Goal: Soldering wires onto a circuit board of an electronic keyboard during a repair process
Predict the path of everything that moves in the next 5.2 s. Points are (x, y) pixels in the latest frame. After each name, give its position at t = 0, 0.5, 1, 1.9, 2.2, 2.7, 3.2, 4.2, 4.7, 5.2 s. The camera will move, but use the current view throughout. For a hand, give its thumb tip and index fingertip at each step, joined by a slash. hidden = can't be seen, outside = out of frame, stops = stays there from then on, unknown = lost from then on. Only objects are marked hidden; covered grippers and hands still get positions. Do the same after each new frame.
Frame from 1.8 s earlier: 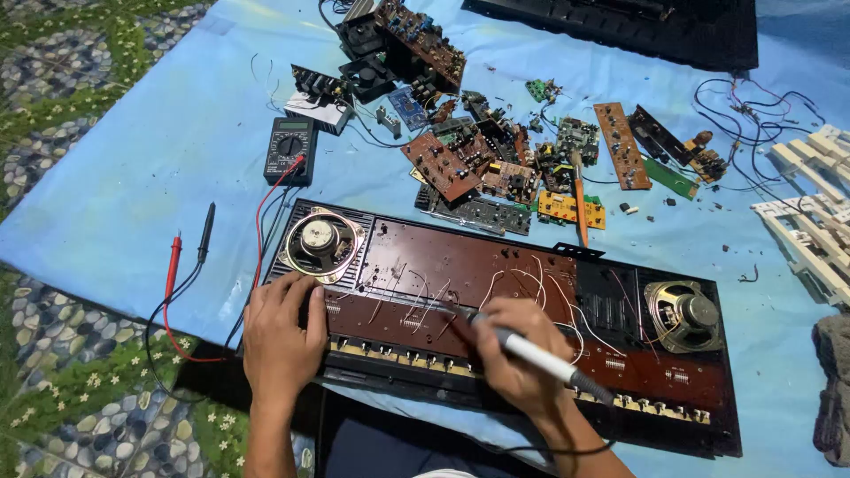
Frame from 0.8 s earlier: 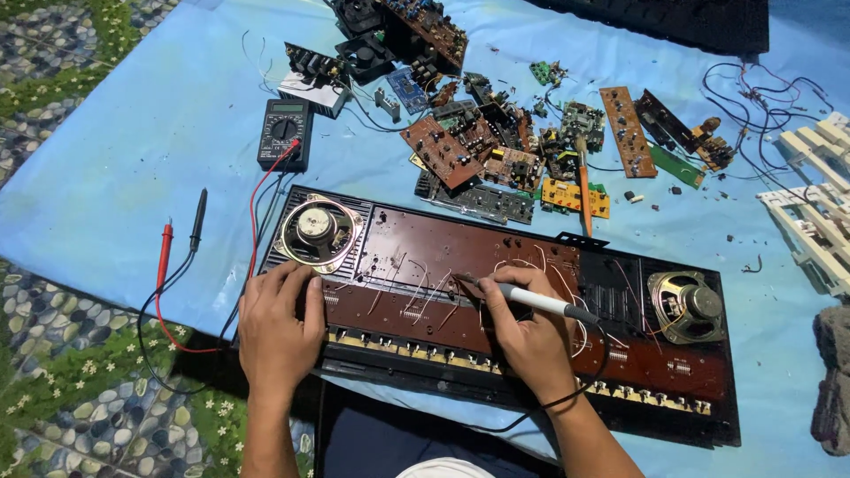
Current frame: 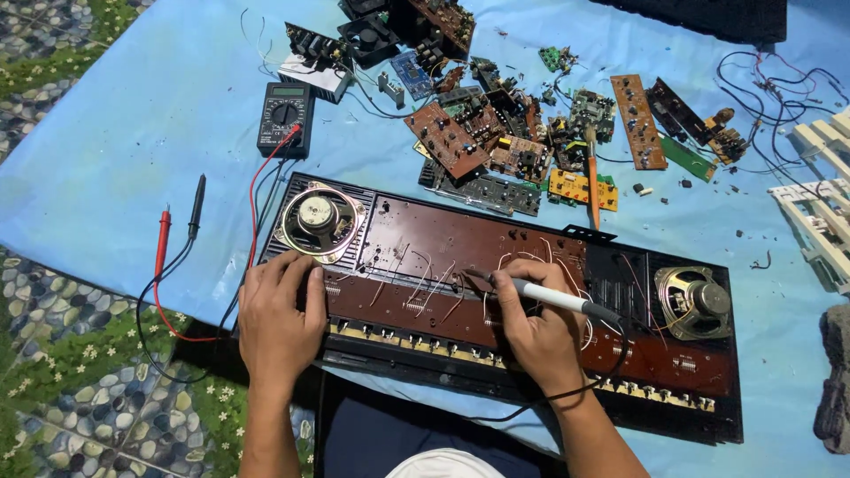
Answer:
white and grey soldering iron: (542, 293) (539, 293) (536, 294) (534, 294) (533, 296) (534, 298) (533, 301) (530, 298) stops
right hand: (497, 279)/(511, 273) (490, 276)/(501, 280) (486, 276)/(499, 279) (485, 278)/(498, 281) (486, 279)/(499, 279) (486, 280)/(499, 282) (482, 283)/(496, 285) stops

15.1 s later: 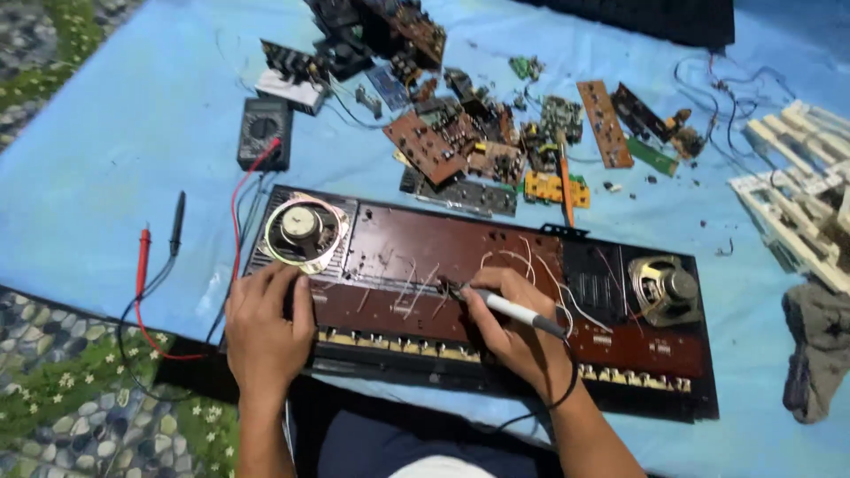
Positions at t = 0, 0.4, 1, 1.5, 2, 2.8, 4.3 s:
white and grey soldering iron: (507, 307) (509, 312) (534, 359) (527, 388) (525, 384) (514, 370) (510, 368)
right hand: (469, 293)/(474, 284) (468, 293)/(473, 290) (489, 337)/(499, 323) (485, 368)/(492, 360) (481, 367)/(491, 355) (463, 365)/(478, 351) (465, 361)/(470, 352)

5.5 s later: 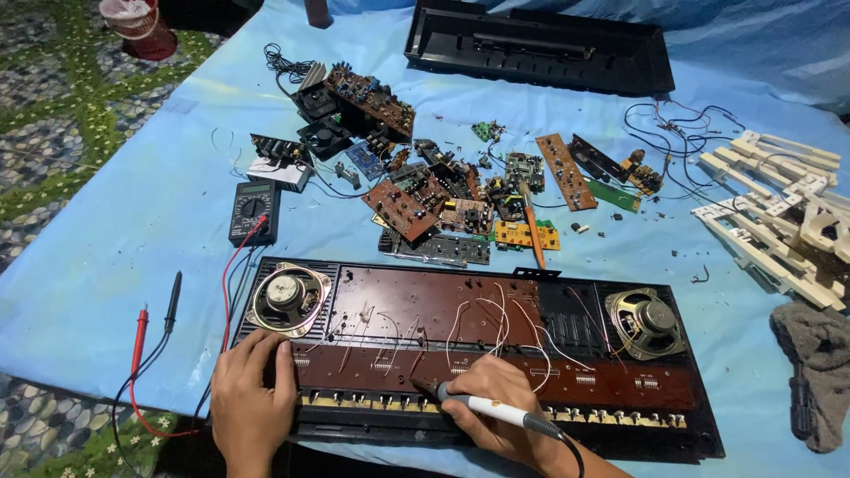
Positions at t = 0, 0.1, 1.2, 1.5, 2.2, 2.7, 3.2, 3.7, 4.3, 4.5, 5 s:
white and grey soldering iron: (487, 406) (488, 407) (487, 407) (487, 407) (492, 411) (494, 417) (495, 421) (496, 420) (525, 440) (575, 407) (536, 336)
right hand: (445, 404)/(448, 395) (444, 403)/(449, 396) (445, 404)/(450, 396) (446, 405)/(451, 397) (448, 407)/(454, 397) (452, 415)/(458, 407) (451, 417)/(457, 405) (452, 414)/(461, 403) (480, 427)/(485, 413) (535, 374)/(534, 377) (500, 322)/(508, 319)

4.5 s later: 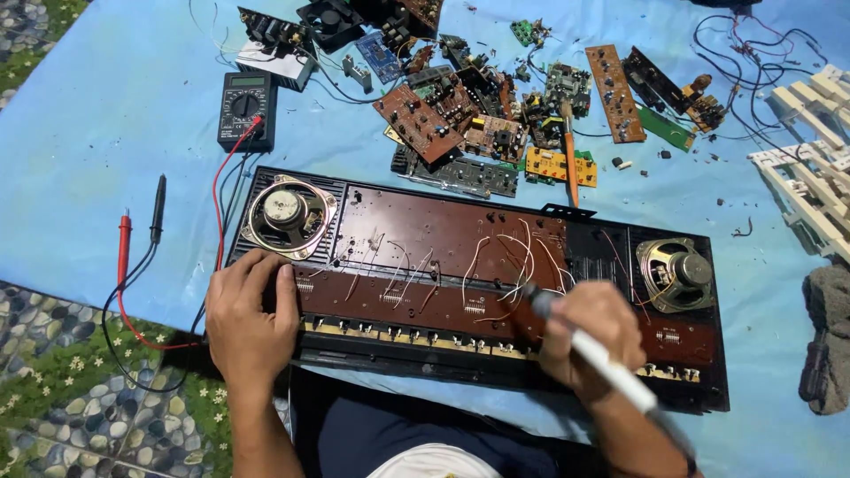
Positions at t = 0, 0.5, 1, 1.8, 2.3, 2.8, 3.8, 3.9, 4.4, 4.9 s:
white and grey soldering iron: (600, 358) (565, 277) (563, 275) stops
right hand: (559, 319)/(558, 322) (525, 258)/(535, 255) (522, 255)/(531, 257) (520, 258)/(529, 256) (519, 257)/(529, 255) stops

